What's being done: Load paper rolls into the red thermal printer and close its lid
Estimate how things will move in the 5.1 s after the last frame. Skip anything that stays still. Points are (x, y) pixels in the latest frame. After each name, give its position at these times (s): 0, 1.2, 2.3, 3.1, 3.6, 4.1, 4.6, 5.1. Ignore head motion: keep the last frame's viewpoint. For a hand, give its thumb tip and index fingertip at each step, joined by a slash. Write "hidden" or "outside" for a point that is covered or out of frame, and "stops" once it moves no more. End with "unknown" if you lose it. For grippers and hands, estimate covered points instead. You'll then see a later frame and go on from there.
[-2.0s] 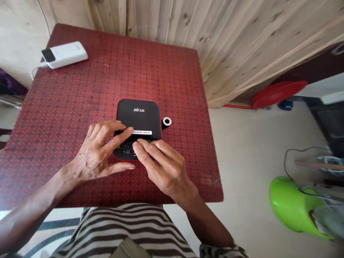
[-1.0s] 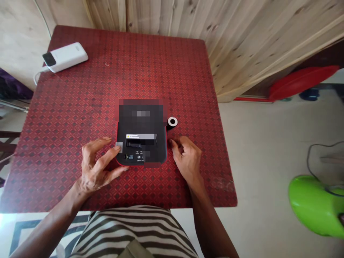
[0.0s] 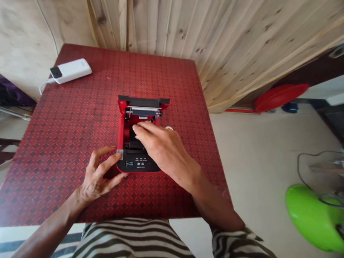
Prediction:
black and red thermal printer lid: (144, 105) (144, 105) (144, 105) (144, 105) (144, 105) (144, 105) (141, 127) (141, 129)
black paper roll with white ends: (169, 128) (169, 128) (168, 132) (133, 136) (134, 137) (138, 138) stops
black paper roll with white ends: (135, 135) (172, 155) (168, 157) stops
left hand: (123, 169)/(119, 154) (126, 167)/(121, 152) (125, 167)/(121, 152) (125, 169)/(119, 152) (124, 169)/(120, 153) (123, 118)/(118, 84) (138, 177)/(138, 141) (138, 171)/(139, 144)
right hand: (140, 135)/(132, 132) (167, 161)/(169, 152) (164, 140)/(165, 125) (139, 132)/(132, 132) (146, 138)/(130, 139) (146, 148)/(139, 151) (151, 160)/(143, 159) (159, 155)/(152, 147)

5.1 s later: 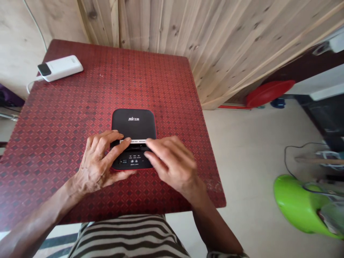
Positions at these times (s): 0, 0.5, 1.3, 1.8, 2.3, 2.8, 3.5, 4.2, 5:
black and red thermal printer lid: (134, 126) (134, 103) stops
black paper roll with white ends: (131, 135) (131, 135) (131, 135) (131, 135) (128, 131) (172, 118) (164, 128) stops
black paper roll with white ends: (163, 154) (163, 154) (163, 154) (163, 154) (163, 154) (163, 154) (163, 154) (189, 161) (130, 135)
left hand: (132, 168)/(132, 141) (118, 168)/(111, 153) (119, 166)/(113, 152) (119, 169)/(112, 151) (117, 167)/(114, 152) (117, 166)/(115, 151) (118, 163)/(117, 151) (118, 166)/(115, 150) (116, 170)/(112, 173)
right hand: (152, 152)/(144, 144) (166, 135)/(164, 133) (166, 136)/(165, 132) (153, 140)/(148, 137) (132, 131)/(129, 128) (159, 130)/(165, 116) (167, 138)/(172, 120) (182, 175)/(178, 154) (125, 144)/(130, 135)

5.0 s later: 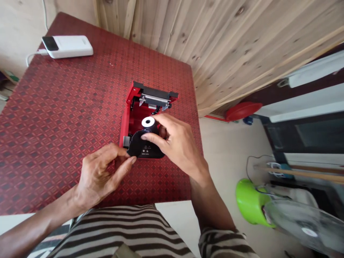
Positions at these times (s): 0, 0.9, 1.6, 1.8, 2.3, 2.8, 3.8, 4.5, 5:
black and red thermal printer lid: (154, 96) (154, 96) (154, 96) (154, 96) (146, 118) (146, 119) (146, 119) (152, 109) (157, 94)
black paper roll with white ends: (148, 125) (141, 127) (144, 126) (145, 124) hidden hidden hidden (146, 133) (146, 133)
left hand: (133, 156)/(128, 159) (112, 143)/(111, 146) (119, 122)/(118, 113) (139, 95)/(133, 71) (141, 160)/(143, 130) (140, 160)/(143, 131) (129, 157)/(128, 140) (131, 155)/(128, 140) (130, 156)/(130, 137)
right hand: (141, 134)/(146, 126) (140, 129)/(136, 130) (146, 134)/(141, 134) (150, 135)/(142, 135) (149, 143)/(143, 141) (181, 137)/(177, 134) (180, 133)/(174, 142) (178, 133)/(175, 144) (175, 136)/(172, 135)

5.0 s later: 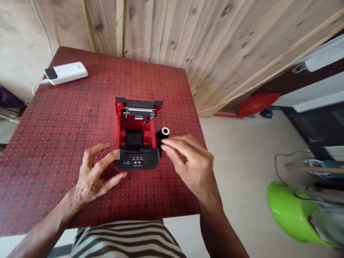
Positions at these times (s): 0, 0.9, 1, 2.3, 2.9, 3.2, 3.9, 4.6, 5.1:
black and red thermal printer lid: (139, 108) (139, 108) (139, 108) (139, 108) (139, 108) (139, 108) (140, 109) (138, 129) (138, 108)
black paper roll with white ends: (164, 133) (164, 133) (164, 133) (181, 127) (132, 137) (132, 138) (134, 137) stops
black paper roll with white ends: (134, 138) (166, 147) (186, 156) (162, 159) stops
left hand: (123, 170)/(117, 152) (124, 168)/(120, 147) (123, 168)/(120, 147) (125, 169)/(121, 148) (125, 169)/(116, 145) (125, 170)/(116, 145) (127, 114)/(129, 86) (137, 171)/(139, 144) (128, 171)/(123, 147)
right hand: (164, 146)/(160, 145) (162, 153)/(161, 142) (176, 163)/(178, 151) (169, 137)/(167, 118) (136, 136)/(133, 141) (141, 142)/(124, 143) (143, 154)/(135, 154) (168, 143)/(162, 137) (168, 139)/(164, 139)

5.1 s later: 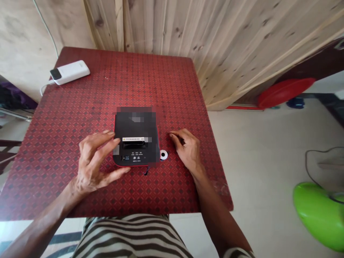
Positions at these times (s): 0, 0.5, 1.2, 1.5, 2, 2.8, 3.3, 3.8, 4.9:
black paper roll with white ends: (133, 133) (133, 133) (133, 133) (133, 133) (130, 132) (170, 130) (166, 130) stops
black paper roll with white ends: (163, 155) (163, 155) (163, 155) (163, 155) (163, 155) (163, 155) (163, 155) (172, 142) (131, 134)
left hand: (127, 166)/(119, 142) (123, 167)/(118, 150) (124, 164)/(117, 148) (122, 164)/(116, 148) stops
right hand: (171, 135)/(167, 135) (171, 134)/(168, 135) (171, 134)/(168, 135) (172, 134)/(168, 135) (131, 130)/(129, 132) (165, 132)/(171, 126) (163, 163)/(165, 152) (166, 155)/(164, 138) (130, 151)/(130, 155)

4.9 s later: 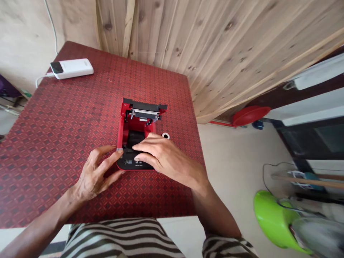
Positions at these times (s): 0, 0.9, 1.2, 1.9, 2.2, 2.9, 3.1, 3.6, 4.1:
black and red thermal printer lid: (144, 110) (143, 127) (141, 130) (144, 109) stops
left hand: (119, 167)/(121, 151) (136, 172)/(138, 139) (139, 171)/(139, 142) (123, 169)/(123, 152) (122, 168)/(121, 151) (121, 167)/(120, 151) (120, 167)/(119, 151) (122, 165)/(124, 150) (122, 165)/(125, 150)
right hand: (135, 154)/(133, 159) (146, 156)/(140, 155) (150, 155)/(146, 148) (157, 160)/(155, 167) (157, 160)/(154, 167) (164, 157)/(159, 158) (149, 143)/(142, 138) (135, 135)/(132, 133) (135, 136)/(132, 136)

